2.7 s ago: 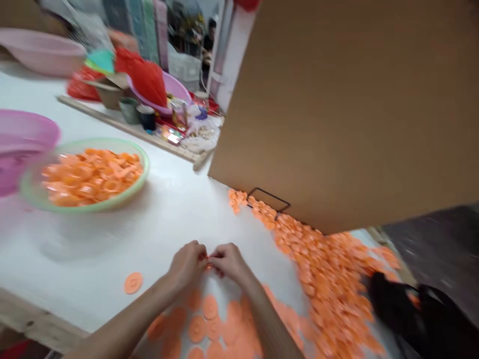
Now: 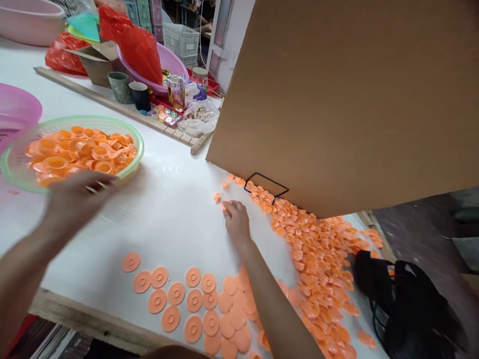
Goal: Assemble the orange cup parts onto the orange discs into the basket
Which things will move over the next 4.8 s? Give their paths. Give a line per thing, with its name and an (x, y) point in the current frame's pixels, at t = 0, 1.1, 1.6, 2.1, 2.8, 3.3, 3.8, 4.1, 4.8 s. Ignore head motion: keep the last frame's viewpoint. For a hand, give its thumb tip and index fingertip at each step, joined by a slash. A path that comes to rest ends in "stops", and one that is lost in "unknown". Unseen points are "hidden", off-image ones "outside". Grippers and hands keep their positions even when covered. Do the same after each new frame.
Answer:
orange disc: (193, 277) hidden hidden (202, 252) (206, 279) (192, 264) hidden hidden hidden
orange cup part: (224, 206) hidden hidden (202, 254) (205, 285) (192, 268) hidden hidden hidden
orange disc: (209, 283) (209, 283) (209, 283) (209, 283) (209, 283) (209, 283) (209, 283) (207, 272) (206, 264)
orange cup part: hidden (225, 232) (225, 232) (225, 232) (225, 232) (225, 232) (231, 257) (234, 288) (208, 268)

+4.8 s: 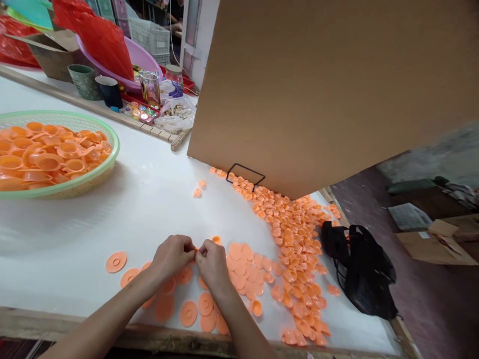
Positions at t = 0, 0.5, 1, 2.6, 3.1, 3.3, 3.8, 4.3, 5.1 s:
orange disc: (195, 250) (170, 223) hidden hidden hidden hidden hidden hidden hidden
orange cup part: (198, 252) (172, 225) hidden hidden hidden hidden hidden hidden hidden
orange cup part: (216, 240) (216, 241) (204, 274) hidden hidden hidden hidden hidden hidden
orange disc: (184, 274) (184, 274) (184, 274) (184, 274) (188, 272) (195, 252) (192, 247) (194, 245) hidden
orange cup part: (197, 192) (197, 192) (197, 192) (199, 199) (210, 256) (208, 254) (193, 251) (195, 247) hidden
orange cup part: (202, 183) (202, 183) (202, 183) (202, 183) (202, 183) (202, 183) (202, 183) (202, 183) (202, 247)
left hand: (190, 251)/(191, 255) (163, 219)/(163, 222) (139, 209)/(140, 207) (52, 136)/(44, 130) (182, 268)/(187, 268) (191, 255)/(196, 252) (191, 250)/(195, 243) (189, 246)/(188, 254) (152, 263)/(162, 259)
right hand: (202, 254)/(200, 257) (217, 238)/(212, 234) (211, 272)/(206, 275) (196, 201)/(193, 197) (210, 253)/(209, 249) (210, 252)/(208, 250) (199, 248)/(199, 252) (197, 246)/(196, 251) (202, 242)/(201, 241)

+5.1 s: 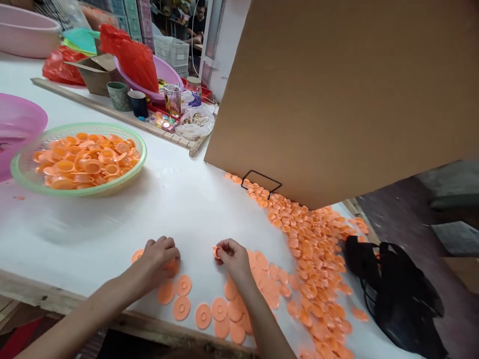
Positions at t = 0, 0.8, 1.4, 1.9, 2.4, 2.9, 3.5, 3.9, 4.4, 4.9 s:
orange disc: (172, 266) (202, 243) (205, 239) (200, 251) (150, 214) hidden hidden hidden hidden hidden
orange cup part: (218, 252) (203, 247) (208, 242) (204, 255) (154, 216) hidden hidden hidden hidden hidden
orange disc: (183, 286) (183, 286) (183, 286) (183, 286) (183, 286) (183, 286) (193, 250) (193, 250) (195, 247) (196, 243)
orange cup part: hidden hidden hidden hidden hidden (220, 228) (220, 228) (215, 225) (204, 235) (192, 245)
left hand: (172, 263)/(180, 260) (202, 244)/(205, 242) (205, 242)/(203, 243) (201, 252)/(201, 250) (167, 219)/(159, 218) unknown
right hand: (218, 247)/(217, 246) (210, 246)/(208, 249) (205, 244)/(201, 243) (290, 218)/(291, 212) (248, 202)/(250, 197) (230, 188)/(230, 180) (233, 216)/(224, 208) (220, 224)/(213, 222) unknown

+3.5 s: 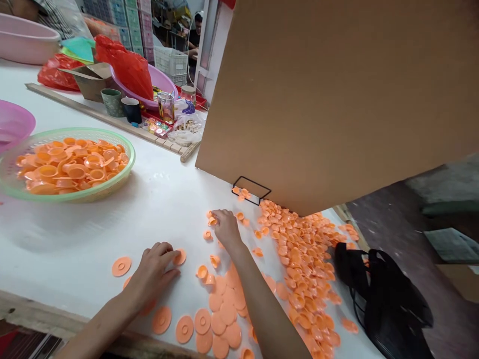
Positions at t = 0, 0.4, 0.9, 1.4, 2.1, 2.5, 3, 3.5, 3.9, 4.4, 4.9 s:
orange cup part: (208, 235) (205, 232) (193, 242) (180, 252) (175, 270) hidden hidden hidden hidden hidden hidden
orange disc: (121, 266) (121, 266) (121, 266) (121, 266) (121, 266) (121, 266) (125, 263) (188, 250) (187, 252) (188, 246) hidden
orange cup part: hidden hidden (211, 237) (211, 237) (211, 237) (209, 235) (204, 249) (207, 248) (189, 252) (189, 249) hidden
right hand: (221, 223)/(213, 214) (208, 231)/(201, 229) unknown

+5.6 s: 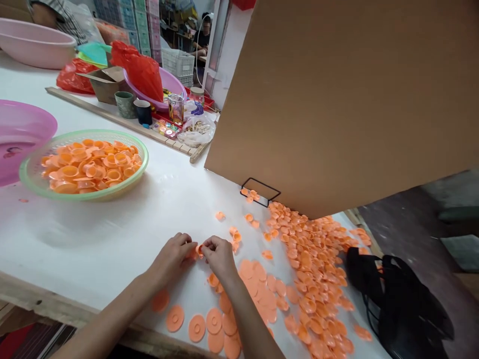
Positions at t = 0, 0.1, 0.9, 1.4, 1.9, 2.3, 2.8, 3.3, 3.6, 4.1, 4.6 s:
orange disc: (160, 299) (160, 299) (160, 299) (160, 299) (188, 264) (189, 259) (187, 252) (94, 146) hidden hidden hidden
orange cup part: hidden hidden hidden (232, 234) (206, 253) (191, 259) (187, 252) (96, 148) hidden hidden hidden
orange disc: (175, 318) (175, 318) (175, 318) (175, 318) (175, 318) (175, 318) (175, 318) (175, 318) (175, 318) (175, 318) (191, 265)
orange cup part: hidden hidden hidden hidden hidden hidden hidden hidden (243, 245) (218, 277) (205, 278)
left hand: (188, 254)/(196, 249) (192, 254)/(198, 249) (192, 249)/(190, 257) (130, 164)/(128, 157) (180, 263)/(184, 263) (189, 259)/(190, 258) (184, 254)/(184, 260) (106, 158)/(98, 152) (192, 264)/(205, 254) (176, 293)/(189, 281) (184, 262)/(187, 241)
right hand: (205, 248)/(203, 249) (205, 249)/(202, 250) (201, 248)/(196, 252) (237, 232)/(227, 228) (210, 251)/(207, 254) (195, 255)/(194, 258) (193, 252)/(193, 259) (244, 242)/(235, 234) (249, 245)/(243, 242) (224, 276)/(219, 275) (211, 275)/(206, 277)

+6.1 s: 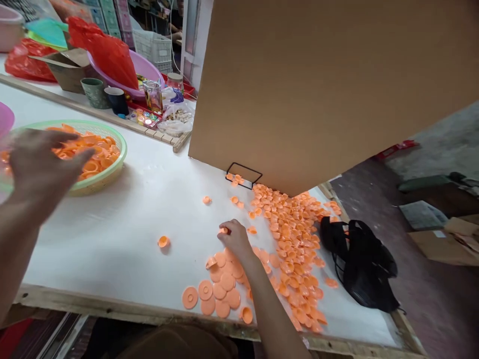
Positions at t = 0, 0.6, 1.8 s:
orange disc: (190, 297) (178, 247) (175, 240)
orange cup part: (224, 231) (199, 243) (175, 240)
left hand: (109, 158)/(95, 149) (175, 255)/(180, 246) (169, 244)/(171, 249)
right hand: (223, 233)/(219, 226) (201, 239)/(198, 236) unknown

